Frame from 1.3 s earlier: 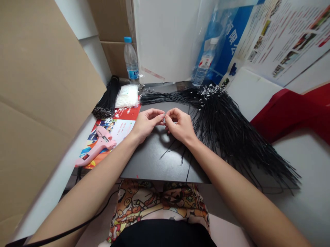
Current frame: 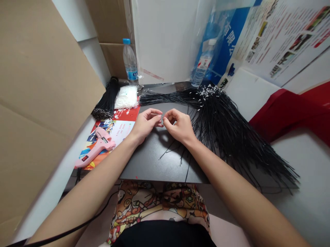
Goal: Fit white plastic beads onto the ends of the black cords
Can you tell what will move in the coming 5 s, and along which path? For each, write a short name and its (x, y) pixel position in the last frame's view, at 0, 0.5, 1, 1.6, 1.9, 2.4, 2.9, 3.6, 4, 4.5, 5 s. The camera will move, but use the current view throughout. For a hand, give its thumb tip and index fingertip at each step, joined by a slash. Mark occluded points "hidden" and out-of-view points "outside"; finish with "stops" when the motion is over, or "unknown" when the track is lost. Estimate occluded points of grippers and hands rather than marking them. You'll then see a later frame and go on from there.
thin black cord: (170, 126) (170, 126) (169, 126) (170, 123) (173, 127) (178, 126) (171, 120) (169, 119) (169, 118) (167, 113) (166, 114)
left hand: (163, 117)/(161, 115) (164, 119)/(162, 118) (165, 116)/(161, 117) (165, 114)/(161, 116) (168, 114)/(165, 115) (168, 111)/(168, 111) (167, 110)/(166, 112) stops
right hand: (165, 119)/(164, 121) (164, 118)/(164, 120) (160, 117)/(162, 120) (163, 113)/(164, 118) (163, 115)/(166, 118) (167, 110)/(168, 116) (164, 109)/(167, 115) (163, 109)/(166, 115) (164, 108)/(166, 114) (165, 109)/(168, 117) (164, 113)/(166, 119)

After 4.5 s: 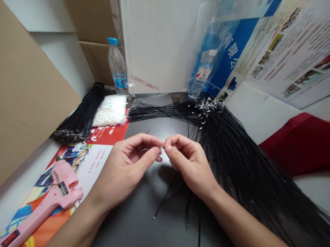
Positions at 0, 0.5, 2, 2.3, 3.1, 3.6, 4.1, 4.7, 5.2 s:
thin black cord: (166, 148) (163, 149) (162, 147) (160, 148) (171, 152) (171, 151) (171, 154) (174, 159) (174, 162)
small white plastic bead: (160, 148) (160, 149) hidden hidden (160, 150) (160, 149) (161, 151) (160, 151) (161, 156)
left hand: (163, 148)/(164, 147) (163, 147)/(162, 148) (155, 143)/(153, 151) (156, 145)/(154, 151) (165, 148)/(162, 150) (165, 147)/(161, 147) (168, 150)/(163, 152) (166, 149)/(159, 149) (167, 151)/(161, 155)
right hand: (162, 144)/(166, 153) (161, 147)/(163, 155) (165, 150)/(164, 142) (161, 151)/(160, 150) (161, 152)/(160, 153) (166, 149)/(160, 154) (166, 153)/(161, 157) (162, 157)/(165, 159) (159, 162)/(164, 163)

